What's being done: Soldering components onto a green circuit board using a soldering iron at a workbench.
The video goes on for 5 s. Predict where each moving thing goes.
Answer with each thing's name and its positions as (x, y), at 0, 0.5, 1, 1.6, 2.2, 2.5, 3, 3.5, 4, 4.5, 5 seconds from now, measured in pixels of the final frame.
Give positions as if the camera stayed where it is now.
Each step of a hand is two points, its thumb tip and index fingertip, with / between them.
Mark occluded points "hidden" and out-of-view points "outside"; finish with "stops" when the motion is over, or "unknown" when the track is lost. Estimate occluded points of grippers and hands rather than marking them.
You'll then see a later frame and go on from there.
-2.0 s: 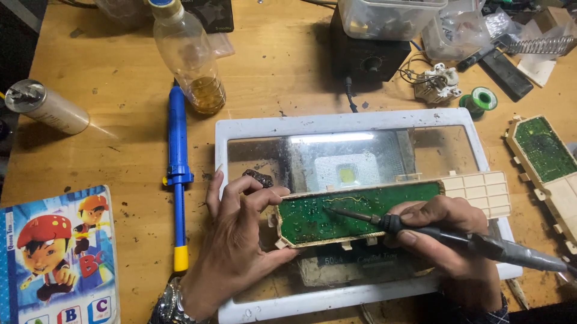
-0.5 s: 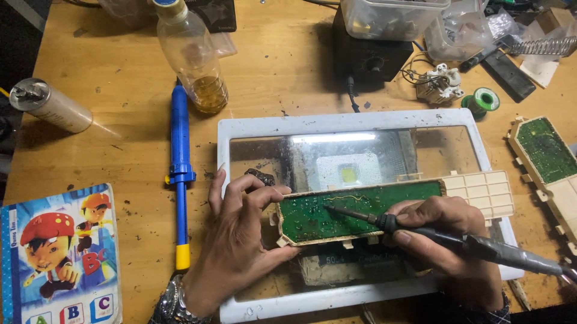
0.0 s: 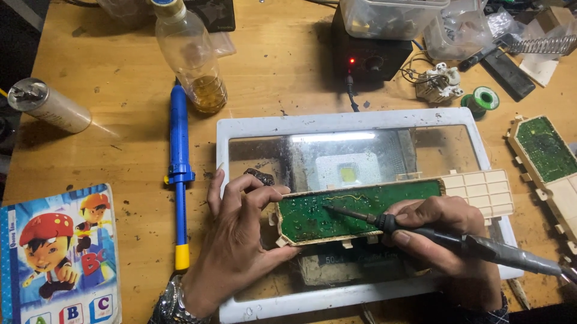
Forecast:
black and grey soldering iron: (453, 242) (453, 240) (453, 239) (456, 238) (455, 241) (496, 239) (477, 255) (439, 217) (469, 279) (395, 285) (287, 217)
green spool of solder wire: (481, 102) (481, 102) (481, 102) (481, 102) (481, 102) (481, 102) (481, 102) (481, 102) (481, 102) (481, 102) (527, 104)
left hand: (300, 255)/(278, 197) (299, 255)/(277, 197) (299, 256)/(277, 198) (299, 256)/(278, 198) (299, 256)/(278, 199) (300, 256)/(273, 194) (301, 256)/(285, 182) outside (142, 251)/(126, 225) (490, 125)/(469, 121) (576, 111)/outside
right hand: (396, 237)/(402, 227) (398, 236)/(405, 228) (400, 235)/(407, 227) (404, 234)/(414, 226) (401, 236)/(407, 228) (454, 229)/(457, 220) (427, 240)/(433, 233) (422, 212)/(407, 205) (420, 262)/(437, 246) (380, 225)/(380, 241) (380, 194)/(383, 196)

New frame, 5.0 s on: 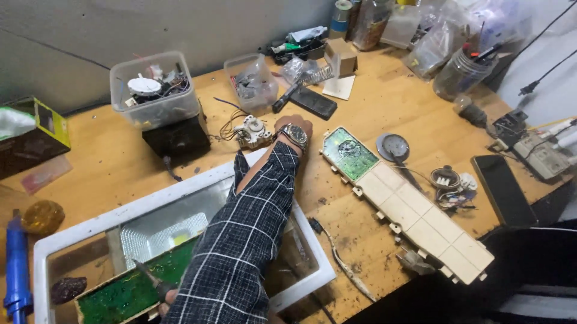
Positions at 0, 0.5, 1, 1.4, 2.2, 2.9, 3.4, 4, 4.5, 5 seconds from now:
black and grey soldering iron: (164, 290) (243, 290) (229, 291) (231, 293) (198, 313) (216, 307) (204, 312) (211, 309) (210, 312) (215, 307)
green spool of solder wire: (250, 147) (40, 225) (45, 245) (53, 249) stops
left hand: (353, 118)/(368, 115) (102, 219)/(66, 191) (65, 251)/(61, 228) outside outside outside outside outside outside (84, 305)/(83, 287)
right hand: (262, 230)/(265, 232) (205, 275)/(212, 258) (198, 267)/(207, 262) (204, 267)/(211, 265) (173, 289)/(182, 281) (190, 285)/(201, 278) (179, 290)/(190, 284) (186, 287)/(199, 282) (183, 291)/(193, 283) (191, 295)/(195, 288)

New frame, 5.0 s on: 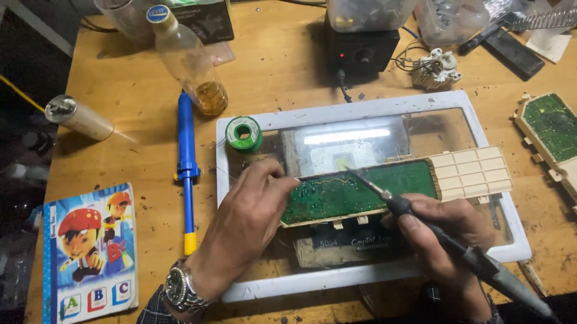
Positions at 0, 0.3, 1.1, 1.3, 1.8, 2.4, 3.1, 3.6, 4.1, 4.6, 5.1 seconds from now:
black and grey soldering iron: (449, 243) (444, 240) (424, 244) (423, 242) (422, 242) (422, 243) (422, 243) (422, 243) (423, 242) stops
left hand: (290, 196)/(295, 178) (295, 200)/(295, 189) (297, 198)/(296, 190) (298, 196)/(295, 193) (296, 196)/(294, 192) (296, 195)/(294, 194) (295, 194)/(294, 196) (296, 195)/(295, 195) (298, 195)/(295, 195) (298, 196)/(294, 192) (271, 258)/(258, 219)
right hand: (404, 222)/(419, 217) (396, 223)/(408, 219) (375, 227)/(386, 224) (372, 226)/(384, 223) (370, 227)/(383, 223) (370, 228)/(383, 224) (370, 228)/(383, 224) (371, 228)/(383, 224) (371, 226)/(384, 224) (371, 227)/(383, 224) (376, 226)/(392, 227)

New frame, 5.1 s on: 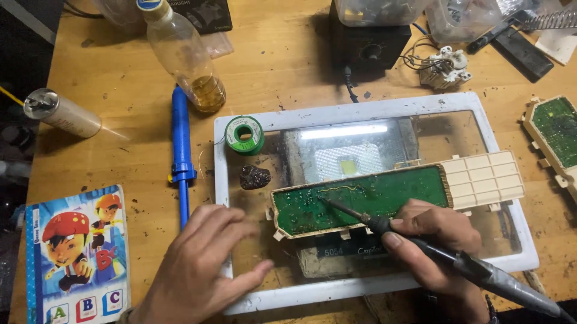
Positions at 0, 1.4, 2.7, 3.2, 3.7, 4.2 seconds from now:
left hand: (273, 268)/(259, 227) (295, 243)/(269, 206) (295, 246)/(267, 206) (294, 245)/(267, 204) (295, 245)/(268, 207) (295, 246)/(267, 199)

